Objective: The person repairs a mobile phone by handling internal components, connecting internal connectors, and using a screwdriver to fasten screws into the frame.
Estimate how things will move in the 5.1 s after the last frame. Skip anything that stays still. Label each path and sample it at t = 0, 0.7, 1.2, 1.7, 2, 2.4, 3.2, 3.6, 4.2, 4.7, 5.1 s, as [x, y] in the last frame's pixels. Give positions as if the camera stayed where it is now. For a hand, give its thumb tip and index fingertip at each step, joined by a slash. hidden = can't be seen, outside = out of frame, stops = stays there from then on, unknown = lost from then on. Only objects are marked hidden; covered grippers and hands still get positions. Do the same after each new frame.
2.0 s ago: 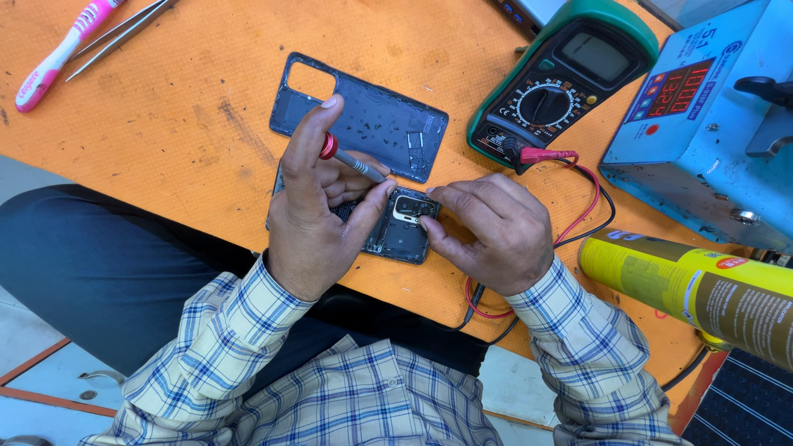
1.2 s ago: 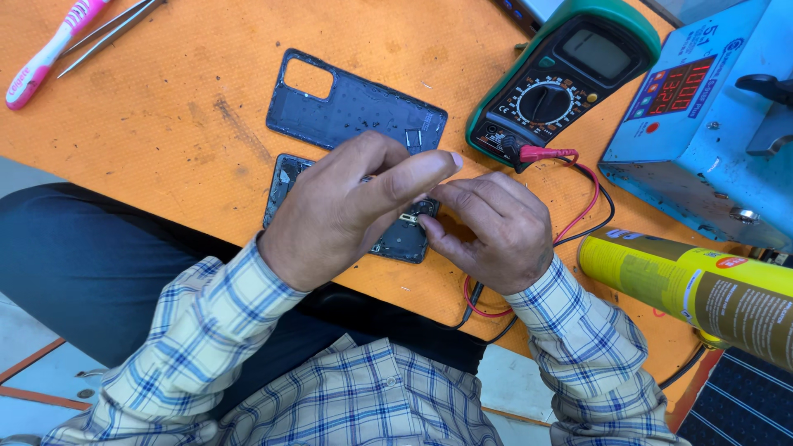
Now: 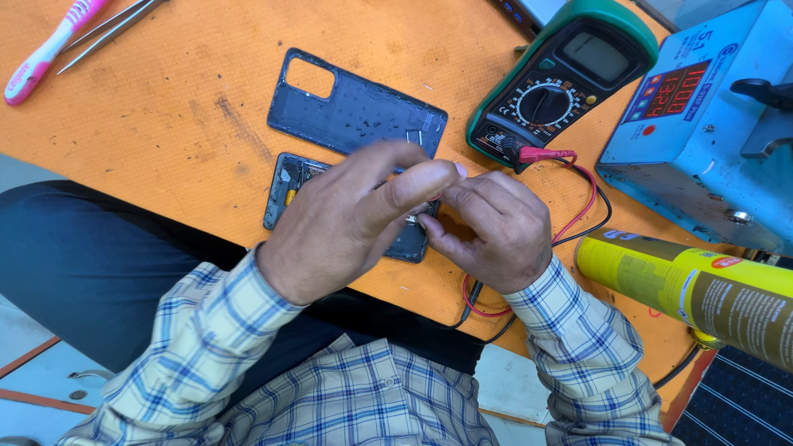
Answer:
precision screwdriver with red cap: hidden hidden [349, 113] [350, 119] [342, 118] [319, 192] [336, 219] hidden hidden hidden [397, 256]
left hand: [407, 208]/[440, 173] [400, 201]/[423, 163] [377, 135]/[328, 73] [375, 137]/[329, 75] [375, 135]/[321, 73] [361, 219]/[288, 138] [371, 240]/[317, 171] [384, 261]/[406, 238] [384, 270]/[408, 251] [393, 248]/[408, 214] [390, 270]/[433, 260]
right hand: [426, 216]/[439, 188] [423, 217]/[436, 190] [424, 219]/[435, 193] [423, 220]/[436, 193] [423, 221]/[436, 194] [427, 217]/[438, 192] [425, 217]/[437, 192] [435, 205]/[438, 189] stops

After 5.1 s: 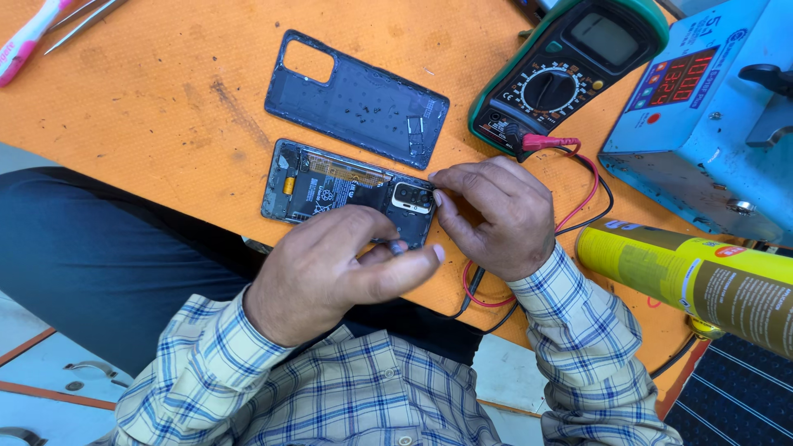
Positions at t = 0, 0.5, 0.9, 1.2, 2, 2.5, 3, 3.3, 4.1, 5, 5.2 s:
precision screwdriver with red cap: [399, 247] [296, 116] [302, 94] [301, 94] [383, 150] [384, 152] [386, 152] [384, 151] [405, 169] hidden hidden
left hand: [392, 261]/[438, 250] [346, 142]/[274, 69] [339, 106]/[263, 51] [340, 106]/[260, 49] [418, 174]/[363, 95] [419, 174]/[365, 96] [419, 176]/[368, 98] [419, 174]/[364, 106] [429, 181]/[403, 121] [445, 214]/[487, 168] [431, 213]/[495, 170]
right hand: [441, 194]/[442, 178] [441, 192]/[441, 179] [441, 192]/[441, 179] [434, 200]/[440, 171] [415, 229]/[446, 165] [416, 230]/[446, 167] [417, 229]/[447, 166] [416, 230]/[448, 166] [418, 227]/[449, 170] [428, 225]/[452, 180] [426, 221]/[452, 177]

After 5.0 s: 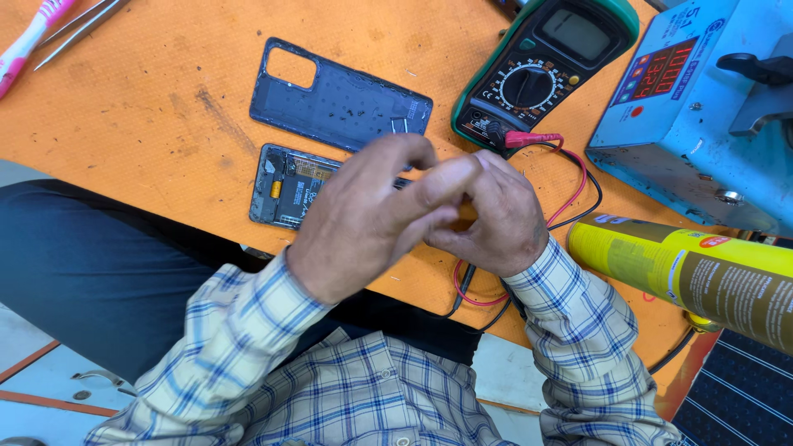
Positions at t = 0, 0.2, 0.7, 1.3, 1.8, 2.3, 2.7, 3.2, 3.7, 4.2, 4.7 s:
precision screwdriver with red cap: hidden hidden hidden hidden hidden hidden [253, 85] [261, 88] [260, 90] [334, 217] [355, 244]
left hand: [435, 214]/[470, 166] [421, 213]/[478, 167] [435, 192]/[480, 145] [423, 195]/[467, 144] [424, 210]/[471, 166] [427, 195]/[448, 154] [305, 92]/[205, 46] [306, 96]/[214, 52] [309, 99]/[212, 56] [380, 229]/[303, 178] [389, 251]/[340, 210]
right hand: [421, 225]/[441, 180] [419, 222]/[441, 177] [419, 221]/[442, 175] [419, 222]/[446, 176] [418, 222]/[445, 176] [414, 225]/[453, 187] [408, 224]/[456, 196] [417, 217]/[454, 195] [434, 204]/[457, 195] [426, 208]/[455, 193] [422, 211]/[454, 193]

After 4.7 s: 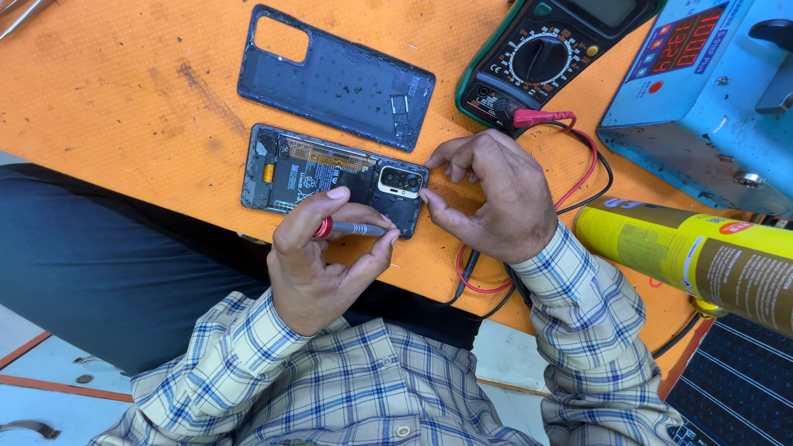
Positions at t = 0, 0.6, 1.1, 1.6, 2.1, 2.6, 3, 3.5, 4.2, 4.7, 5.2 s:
precision screwdriver with red cap: [356, 228] [355, 230] [357, 230] [405, 257] [405, 246] [413, 247] [412, 243] [424, 254] [203, 135] [278, 96] [319, 29]
opened smartphone with exposed battery: [335, 180] [335, 180] [335, 180] [335, 180] [335, 180] [335, 180] [335, 180] [335, 180] [339, 178] [360, 189] [359, 191]
left hand: [391, 236]/[339, 192] [393, 236]/[343, 198] [393, 236]/[343, 198] [407, 268]/[427, 251] [413, 276]/[441, 258] [415, 270]/[460, 245] [410, 277]/[450, 255] [410, 263]/[471, 256] [269, 153]/[165, 89] [330, 121]/[232, 47] [360, 53]/outside
right hand: [426, 194]/[461, 175] [425, 195]/[461, 175] [426, 194]/[462, 174] [426, 195]/[461, 173] [427, 194]/[461, 174] [429, 194]/[461, 173] [427, 193]/[460, 173] [429, 192]/[462, 172] [400, 228]/[432, 171] [399, 242]/[410, 167] [400, 244]/[410, 168]

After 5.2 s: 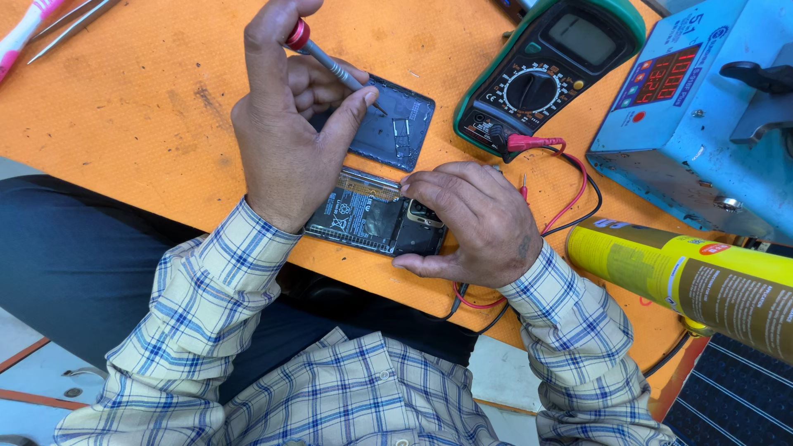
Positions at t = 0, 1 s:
precision screwdriver with red cap: [331, 64] [226, 152]
left hand: [366, 84]/[301, 15] [278, 156]/[178, 116]

